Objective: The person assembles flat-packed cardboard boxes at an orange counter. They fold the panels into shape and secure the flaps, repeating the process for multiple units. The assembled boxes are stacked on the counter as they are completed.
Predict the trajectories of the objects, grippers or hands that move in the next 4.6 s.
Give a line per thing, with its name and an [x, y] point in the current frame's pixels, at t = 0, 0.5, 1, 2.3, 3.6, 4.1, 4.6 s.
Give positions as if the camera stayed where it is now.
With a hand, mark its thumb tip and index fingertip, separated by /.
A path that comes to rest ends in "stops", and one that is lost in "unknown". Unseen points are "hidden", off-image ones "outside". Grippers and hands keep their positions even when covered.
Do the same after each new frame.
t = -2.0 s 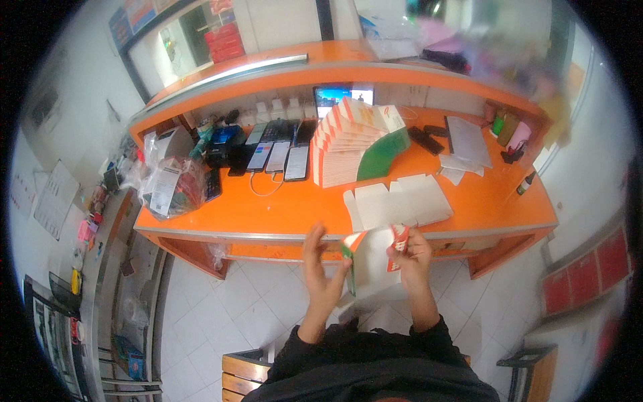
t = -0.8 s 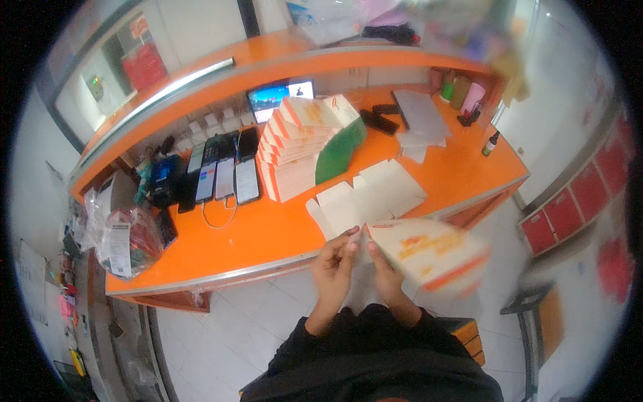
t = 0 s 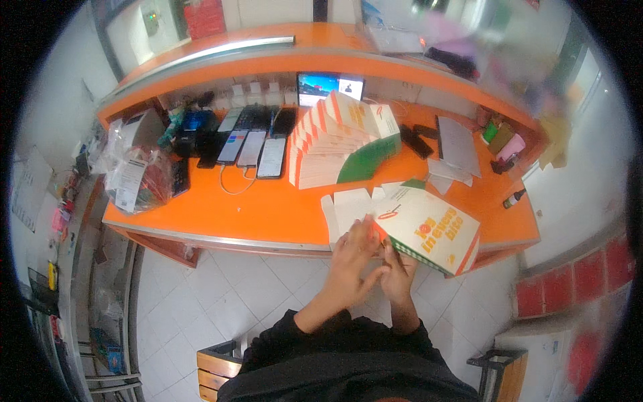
printed cardboard food box: [417, 231] [342, 241] [288, 233] [300, 229] [366, 258] [375, 254] [334, 263]
left hand: [375, 257]/[374, 237] [330, 232]/[330, 224] [310, 231]/[305, 222] [309, 248]/[315, 231] [354, 244]/[353, 230] [361, 248]/[362, 235] [306, 214]/[307, 202]
right hand: [383, 250]/[387, 234] [360, 249]/[392, 203] [340, 252]/[337, 230] [325, 272]/[322, 247] [368, 250]/[375, 223] [371, 239]/[380, 222] [358, 248]/[394, 212]

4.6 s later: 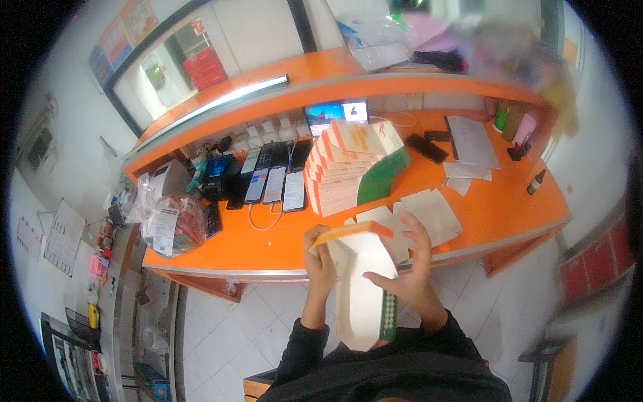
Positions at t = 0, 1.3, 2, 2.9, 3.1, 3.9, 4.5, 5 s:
printed cardboard food box: [360, 281] [351, 290] [359, 274] [373, 137] [346, 148] [349, 170] [346, 160] [352, 141]
printed cardboard food box: [417, 219] [417, 219] [417, 219] [417, 219] [417, 219] [417, 219] [403, 207] [409, 166]
left hand: [327, 239]/[327, 228] [345, 265]/[347, 261] [340, 263]/[345, 253] [351, 126]/[342, 120] [322, 150]/[313, 153] [338, 179]/[329, 165] [345, 170]/[340, 158] [396, 219]/[377, 204]
right hand: [376, 265]/[401, 226] [353, 269]/[351, 257] [368, 302]/[356, 275] [390, 136]/[393, 123] [360, 140]/[369, 122] [341, 182]/[343, 152] [395, 249]/[392, 248] [404, 225]/[400, 223]

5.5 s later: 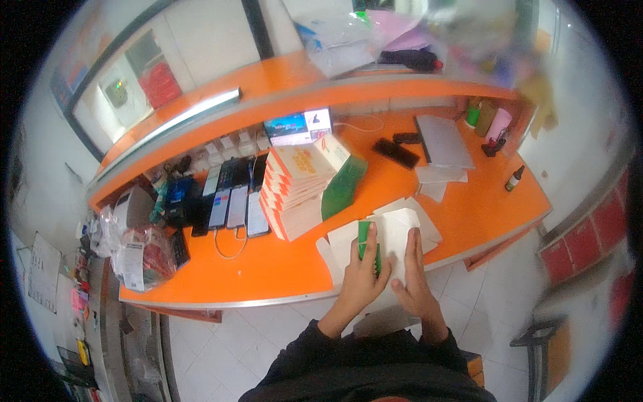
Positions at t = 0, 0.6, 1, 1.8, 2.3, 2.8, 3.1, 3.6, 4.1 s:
printed cardboard food box: [387, 259] [379, 327] [381, 349] [430, 397] outside outside outside outside outside
left hand: [388, 262]/[370, 226] [391, 322]/[389, 303] [378, 336]/[375, 329] [409, 383]/[405, 376] [380, 380]/[372, 374] [399, 375]/[381, 365] [396, 374]/[386, 366] [404, 387]/[401, 380] [383, 396]/[378, 395]
right hand: [396, 277]/[412, 233] [412, 305]/[412, 299] [387, 328]/[393, 323] [416, 366]/[419, 364] [410, 398]/[429, 379] [412, 376]/[417, 358] [413, 379]/[415, 368] [415, 379]/[416, 374] [399, 397]/[401, 392]

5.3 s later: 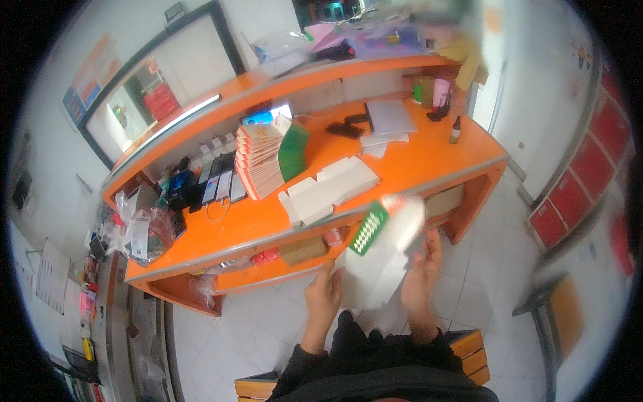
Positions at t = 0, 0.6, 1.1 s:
printed cardboard food box: [380, 251] [384, 270] [384, 269]
left hand: [342, 277]/[337, 262] [333, 279]/[332, 275] [344, 289]/[344, 279]
right hand: [417, 250]/[428, 234] [355, 281]/[358, 267] [354, 283]/[358, 270]

